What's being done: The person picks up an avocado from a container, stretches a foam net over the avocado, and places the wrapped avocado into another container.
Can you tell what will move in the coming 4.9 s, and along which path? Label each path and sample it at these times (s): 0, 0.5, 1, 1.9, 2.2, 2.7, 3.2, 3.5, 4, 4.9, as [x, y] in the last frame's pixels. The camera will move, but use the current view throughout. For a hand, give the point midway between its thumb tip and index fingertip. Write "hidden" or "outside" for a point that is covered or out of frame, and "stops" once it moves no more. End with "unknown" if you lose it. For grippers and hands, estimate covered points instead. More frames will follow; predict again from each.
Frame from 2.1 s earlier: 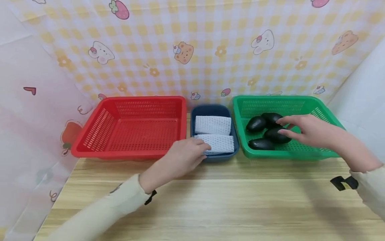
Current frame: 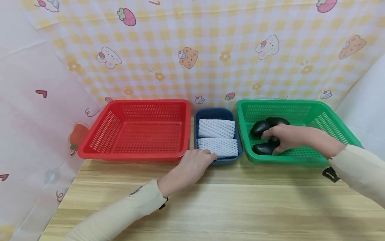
dark avocado: [265, 149] [265, 149] [264, 149] [264, 149] [264, 147] [268, 139] [269, 135] [270, 134] [268, 134] [246, 154]
right hand: [266, 148] [264, 151] [264, 151] [263, 153] [264, 149] [266, 141] [266, 137] [265, 136] [262, 137] [244, 155]

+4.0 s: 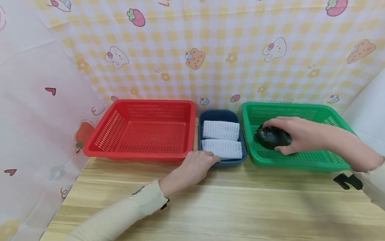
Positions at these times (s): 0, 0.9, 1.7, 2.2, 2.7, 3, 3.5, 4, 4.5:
dark avocado: [274, 137] [252, 156] [239, 173] [232, 186] stops
left hand: [214, 166] [213, 164] [214, 165] [213, 165] [214, 166] [214, 166] [217, 161] [225, 155] [227, 151]
right hand: [268, 139] [249, 157] [237, 174] [231, 187] stops

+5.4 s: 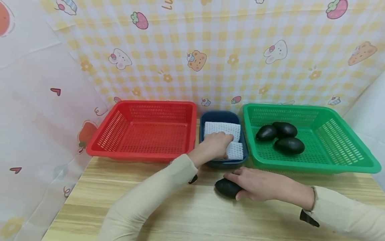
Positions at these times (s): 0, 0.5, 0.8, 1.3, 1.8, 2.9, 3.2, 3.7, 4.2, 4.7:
white foam net: [229, 151] [228, 152] [228, 152] [229, 151] [230, 147] [224, 139] [221, 136] [220, 138] [223, 137] [215, 137]
left hand: [229, 150] [225, 147] [224, 148] [226, 147] [228, 145] [220, 139] [216, 136] [217, 135] [201, 138] [191, 123]
right hand: [229, 190] [229, 190] [228, 190] [229, 189] [230, 188] [235, 170] [240, 154] [242, 145] [249, 142] [240, 155]

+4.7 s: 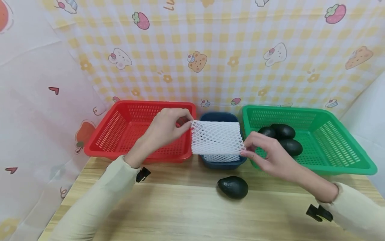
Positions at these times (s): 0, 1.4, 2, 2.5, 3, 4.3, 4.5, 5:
dark avocado: [233, 187] [233, 187] [233, 188] [234, 184] [243, 171] [256, 141] [253, 139] [251, 140]
left hand: [191, 124] [195, 130] [195, 132] [194, 131] [193, 130] [195, 132] [195, 132] [198, 133]
right hand: [240, 156] [232, 185] [229, 192] [231, 187] [239, 173] [252, 142] [247, 140] [245, 143]

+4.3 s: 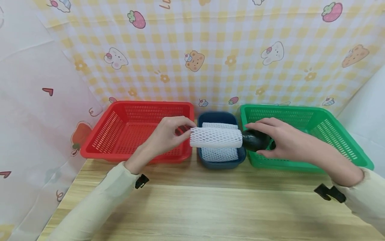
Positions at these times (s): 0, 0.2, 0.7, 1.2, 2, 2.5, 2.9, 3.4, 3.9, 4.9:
dark avocado: [254, 140] [252, 139] [249, 140] [245, 140] [240, 140] [237, 139] [236, 140] [234, 140] [232, 140] [226, 142]
white foam net: [216, 138] [217, 138] [218, 139] [225, 140] [223, 139] [220, 138] [222, 139] [221, 140] [223, 141] [222, 144]
left hand: [193, 132] [194, 132] [196, 133] [228, 143] [228, 140] [224, 139] [227, 141] [225, 141] [228, 142] [230, 147]
right hand: [251, 142] [246, 139] [244, 143] [240, 142] [241, 141] [241, 143] [241, 141] [244, 144] [243, 141] [238, 145]

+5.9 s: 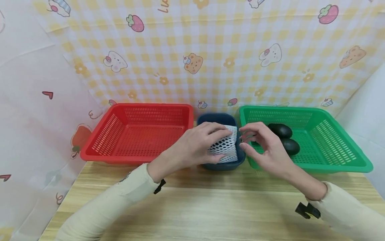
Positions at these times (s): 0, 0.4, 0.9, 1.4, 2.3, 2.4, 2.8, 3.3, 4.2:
dark avocado: [220, 142] [221, 143] [222, 144] [220, 143] [217, 141] [218, 141] [217, 143] [207, 141] [185, 133]
white foam net: [220, 143] [222, 145] [222, 144] [220, 143] [217, 141] [217, 141] [217, 143] [208, 141] [185, 133]
left hand: [226, 147] [230, 149] [228, 148] [220, 145] [213, 143] [214, 143] [213, 145] [204, 143] [180, 135]
right hand: [239, 139] [225, 143] [226, 145] [227, 144] [229, 145] [229, 145] [228, 146] [245, 146] [255, 167]

